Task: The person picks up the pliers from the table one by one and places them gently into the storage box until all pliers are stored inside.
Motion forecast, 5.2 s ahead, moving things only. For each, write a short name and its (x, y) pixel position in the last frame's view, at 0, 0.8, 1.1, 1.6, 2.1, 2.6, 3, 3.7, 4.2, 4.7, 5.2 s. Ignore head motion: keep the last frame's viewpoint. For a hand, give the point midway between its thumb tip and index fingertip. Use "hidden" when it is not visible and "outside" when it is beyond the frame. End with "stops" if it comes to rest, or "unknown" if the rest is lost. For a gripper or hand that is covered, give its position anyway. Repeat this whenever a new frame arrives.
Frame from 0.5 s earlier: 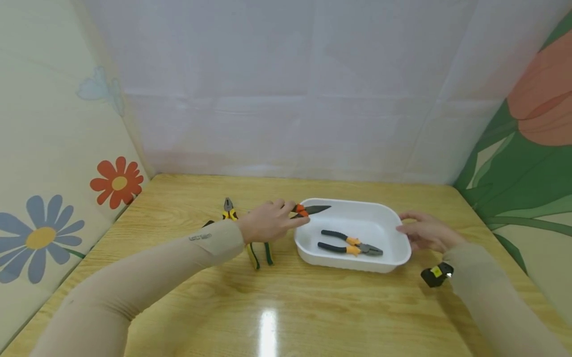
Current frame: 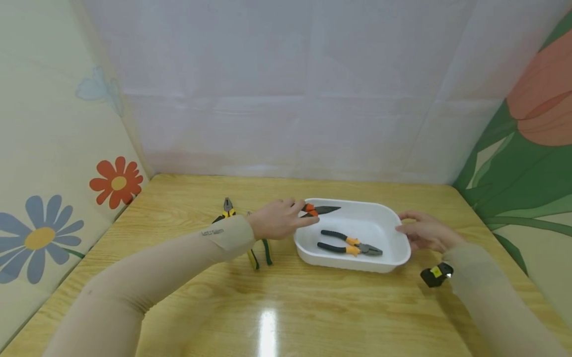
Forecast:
red and black needle-nose pliers: (310, 210) (323, 212) (328, 216) (333, 219) (339, 223) stops
left hand: (313, 224) (326, 226) (331, 227) (335, 230) (345, 241) (345, 239) (343, 238) (341, 224) (326, 218) (313, 213) (301, 212)

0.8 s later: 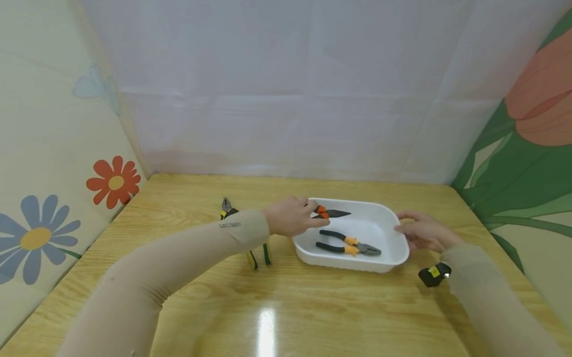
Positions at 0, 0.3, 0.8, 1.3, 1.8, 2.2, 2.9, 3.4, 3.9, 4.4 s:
red and black needle-nose pliers: (322, 212) (327, 215) (332, 219) (338, 223) stops
left hand: (325, 226) (330, 227) (334, 230) (343, 240) (344, 239) (342, 237) (339, 224) (325, 218) (312, 213) (300, 212)

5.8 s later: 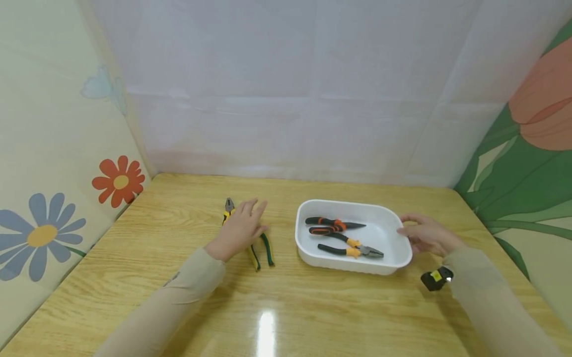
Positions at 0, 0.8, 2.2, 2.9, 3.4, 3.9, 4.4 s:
left hand: (270, 216) (253, 221) (243, 228) (243, 227) (240, 224) (238, 222) (234, 221)

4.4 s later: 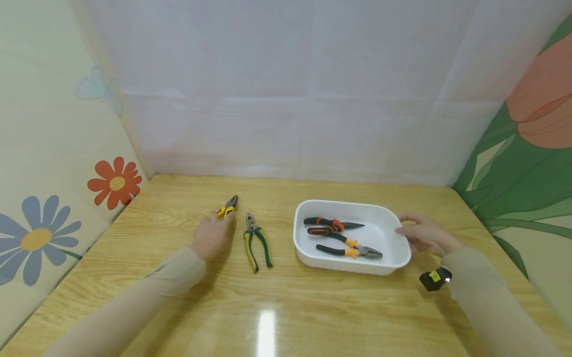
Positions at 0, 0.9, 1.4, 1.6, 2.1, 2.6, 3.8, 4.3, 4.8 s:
yellow and black combination pliers: (224, 212) (224, 210) (228, 210) (230, 211) (236, 210) (243, 209) (259, 209) (269, 212) (279, 213)
left hand: (232, 222) (228, 223) (232, 223) (233, 223) (238, 225) (242, 224) (260, 223) (269, 227) (276, 229)

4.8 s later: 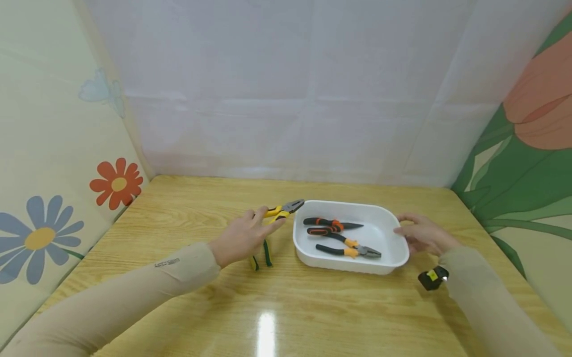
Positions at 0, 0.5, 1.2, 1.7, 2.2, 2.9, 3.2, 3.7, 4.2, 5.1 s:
yellow and black combination pliers: (279, 213) (288, 215) (299, 216) (309, 216) (318, 217) (331, 221) (336, 222) (346, 225) (349, 230) (347, 237)
left hand: (276, 228) (288, 229) (298, 232) (308, 230) (315, 230) (331, 233) (338, 235) (349, 237) (352, 241) (354, 248)

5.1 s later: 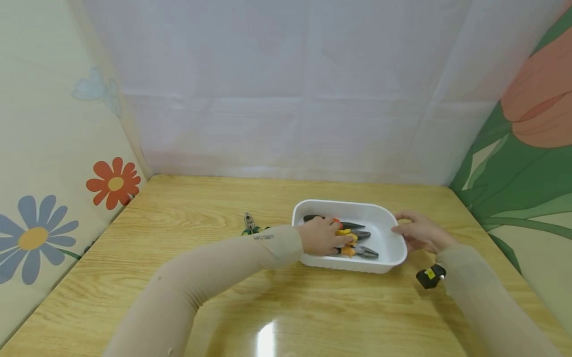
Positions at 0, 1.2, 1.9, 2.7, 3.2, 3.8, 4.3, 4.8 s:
left hand: (352, 247) (342, 237) (332, 230) (325, 230) (320, 230) (312, 230) (304, 230) (297, 230)

